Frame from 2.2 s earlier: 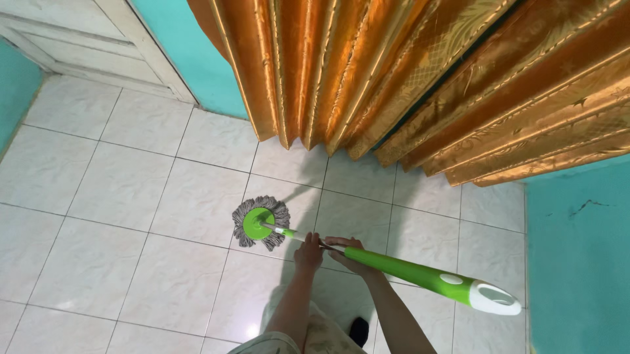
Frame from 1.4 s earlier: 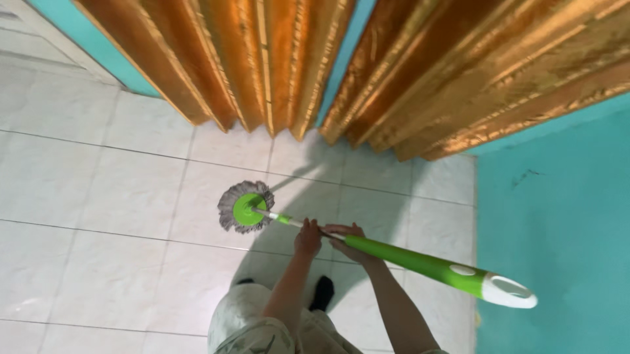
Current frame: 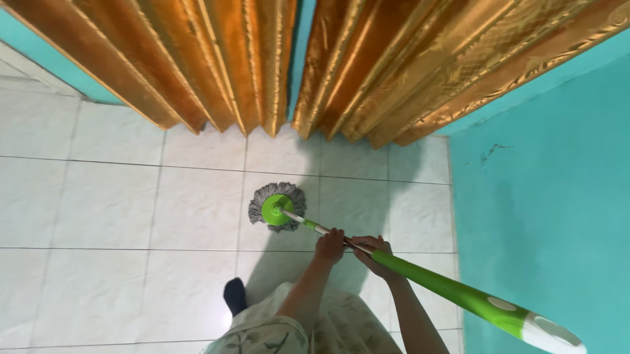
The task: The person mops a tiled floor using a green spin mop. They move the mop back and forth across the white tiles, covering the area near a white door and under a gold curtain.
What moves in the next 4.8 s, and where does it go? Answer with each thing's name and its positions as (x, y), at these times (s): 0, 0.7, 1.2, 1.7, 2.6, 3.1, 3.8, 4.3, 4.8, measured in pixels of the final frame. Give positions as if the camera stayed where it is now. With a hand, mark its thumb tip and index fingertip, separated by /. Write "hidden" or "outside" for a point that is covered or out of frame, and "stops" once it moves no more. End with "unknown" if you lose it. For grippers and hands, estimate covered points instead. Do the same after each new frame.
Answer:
green spin mop: (366, 251) (269, 244) (267, 246) (356, 255) (441, 276) (385, 268) (293, 272) (309, 274) (391, 261)
left hand: (348, 245)/(340, 236) (264, 245)/(255, 229) (261, 248)/(255, 234) (345, 255)/(336, 245) (425, 273)/(412, 262) (366, 264)/(362, 258) (280, 270)/(276, 262) (295, 271)/(288, 261) (368, 258)/(363, 249)
right hand: (356, 251)/(355, 241) (260, 250)/(257, 240) (260, 255)/(255, 243) (347, 262)/(343, 251) (428, 275)/(425, 264) (372, 273)/(368, 262) (278, 281)/(274, 271) (296, 282)/(290, 271) (380, 267)/(374, 254)

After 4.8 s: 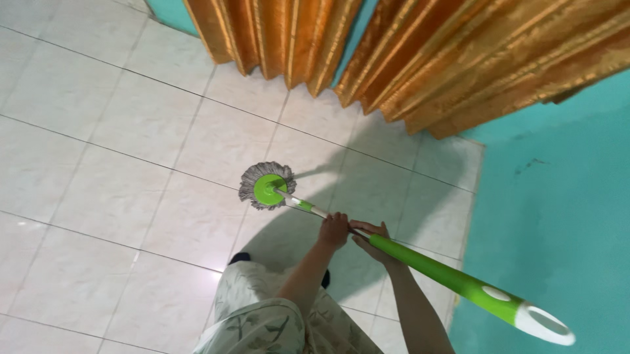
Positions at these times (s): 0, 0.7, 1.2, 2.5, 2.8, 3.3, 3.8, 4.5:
green spin mop: (367, 237) (411, 247) (354, 224) (295, 202) (338, 210) (402, 229) (383, 213) (296, 219)
left hand: (345, 230)/(342, 221) (389, 239)/(386, 229) (336, 216)/(333, 209) (281, 200)/(277, 188) (321, 205)/(317, 195) (380, 224)/(373, 212) (361, 209)/(355, 202) (279, 218)/(274, 210)
right hand: (354, 238)/(351, 225) (396, 243)/(394, 231) (338, 224)/(337, 210) (282, 206)/(277, 192) (324, 211)/(322, 197) (388, 220)/(385, 213) (366, 210)/(362, 201) (279, 220)/(275, 209)

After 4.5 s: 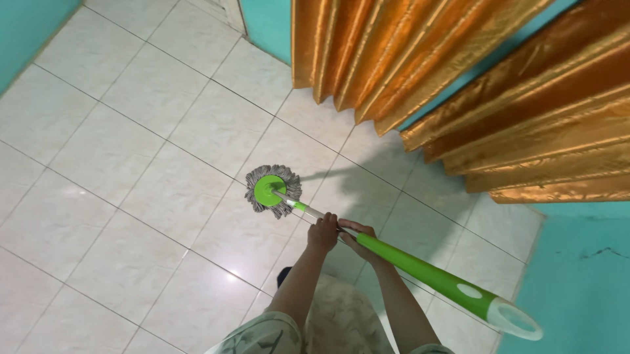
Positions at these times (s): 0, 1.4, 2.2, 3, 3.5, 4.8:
green spin mop: (355, 236) (419, 267) (461, 279) (384, 229) (328, 214) (398, 240)
left hand: (336, 231)/(332, 221) (394, 254)/(392, 242) (435, 266)/(428, 255) (363, 224)/(359, 215) (311, 214)/(309, 200) (375, 230)/(376, 219)
right hand: (342, 234)/(340, 222) (408, 263)/(409, 248) (450, 269)/(447, 258) (370, 227)/(370, 215) (314, 216)/(313, 203) (389, 238)/(391, 223)

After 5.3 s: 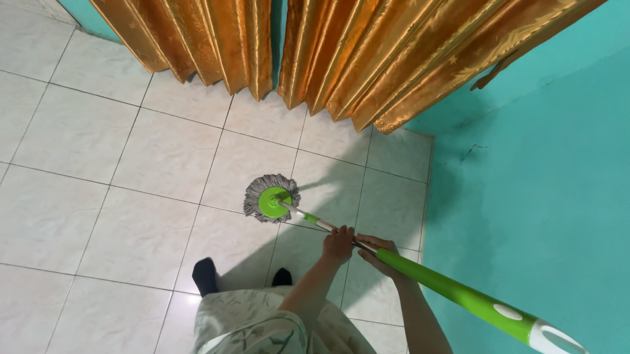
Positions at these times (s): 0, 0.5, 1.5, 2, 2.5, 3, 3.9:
green spin mop: (374, 252) (363, 240) (277, 221) (229, 228) (223, 239) (292, 250) (334, 281)
left hand: (353, 245)/(350, 233) (341, 236)/(339, 227) (263, 219)/(260, 211) (219, 231)/(212, 218) (215, 235)/(209, 221) (274, 244)/(271, 232) (317, 266)/(321, 255)
right hand: (360, 253)/(358, 236) (347, 242)/(344, 228) (259, 227)/(255, 213) (211, 239)/(203, 225) (203, 250)/(196, 235) (277, 257)/(272, 240) (325, 283)/(324, 266)

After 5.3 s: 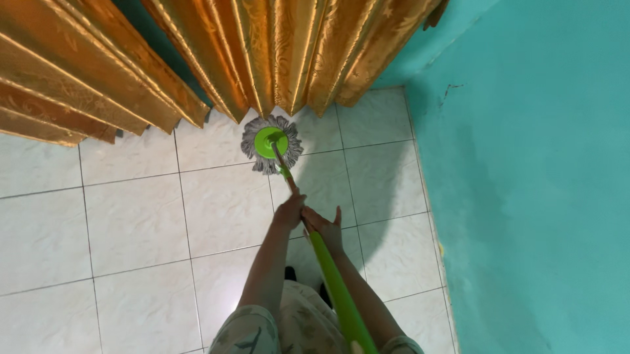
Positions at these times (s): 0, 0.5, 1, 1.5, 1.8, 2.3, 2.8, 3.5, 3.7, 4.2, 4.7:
green spin mop: (310, 228) (300, 237) (328, 219) (357, 228) (372, 226) (382, 235) (362, 218) (386, 210) (408, 219) (404, 226) (420, 227)
left hand: (303, 207)/(305, 194) (294, 209)/(283, 205) (313, 191)/(314, 192) (330, 199)/(329, 196) (345, 210)/(336, 192) (354, 212)/(348, 195) (333, 192)/(326, 172) (352, 195)/(344, 175) (370, 210)/(358, 198) (365, 219)/(357, 211) (378, 213)/(374, 203)
right hand: (305, 224)/(302, 210) (309, 232)/(293, 222) (322, 214)/(314, 197) (349, 229)/(348, 210) (363, 227)/(364, 209) (367, 224)/(369, 211) (347, 204)/(348, 189) (365, 198)/(366, 184) (384, 211)/(383, 200) (384, 222)/(379, 211) (402, 220)/(397, 211)

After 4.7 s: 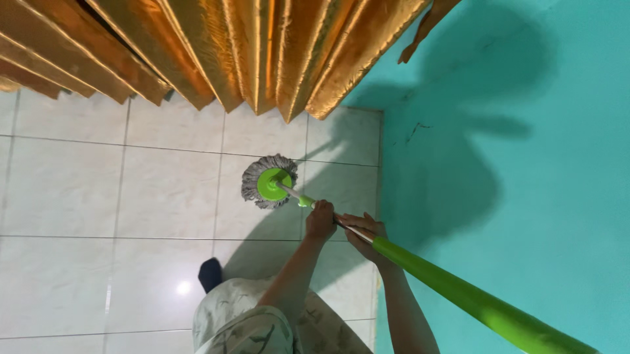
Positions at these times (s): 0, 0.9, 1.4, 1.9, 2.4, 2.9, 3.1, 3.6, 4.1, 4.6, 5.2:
green spin mop: (369, 240) (359, 238) (357, 247) (347, 249) (344, 250) (331, 241) (327, 235) (331, 233) (336, 274) stops
left hand: (334, 221)/(331, 211) (327, 212)/(324, 200) (324, 229)/(319, 216) (317, 233)/(313, 224) (317, 226)/(314, 214) (306, 211)/(303, 197) (303, 201)/(302, 188) (305, 198)/(303, 186) (302, 246)/(299, 237) (299, 246)/(296, 243) (296, 250)/(292, 236)
right hand: (349, 230)/(345, 221) (338, 223)/(339, 211) (336, 239)/(331, 226) (329, 244)/(325, 235) (326, 241)/(324, 229) (312, 228)/(311, 219) (308, 219)/(308, 208) (312, 220)/(313, 210) (311, 263)/(311, 252) (302, 255)/(300, 247) (302, 257)/(300, 253)

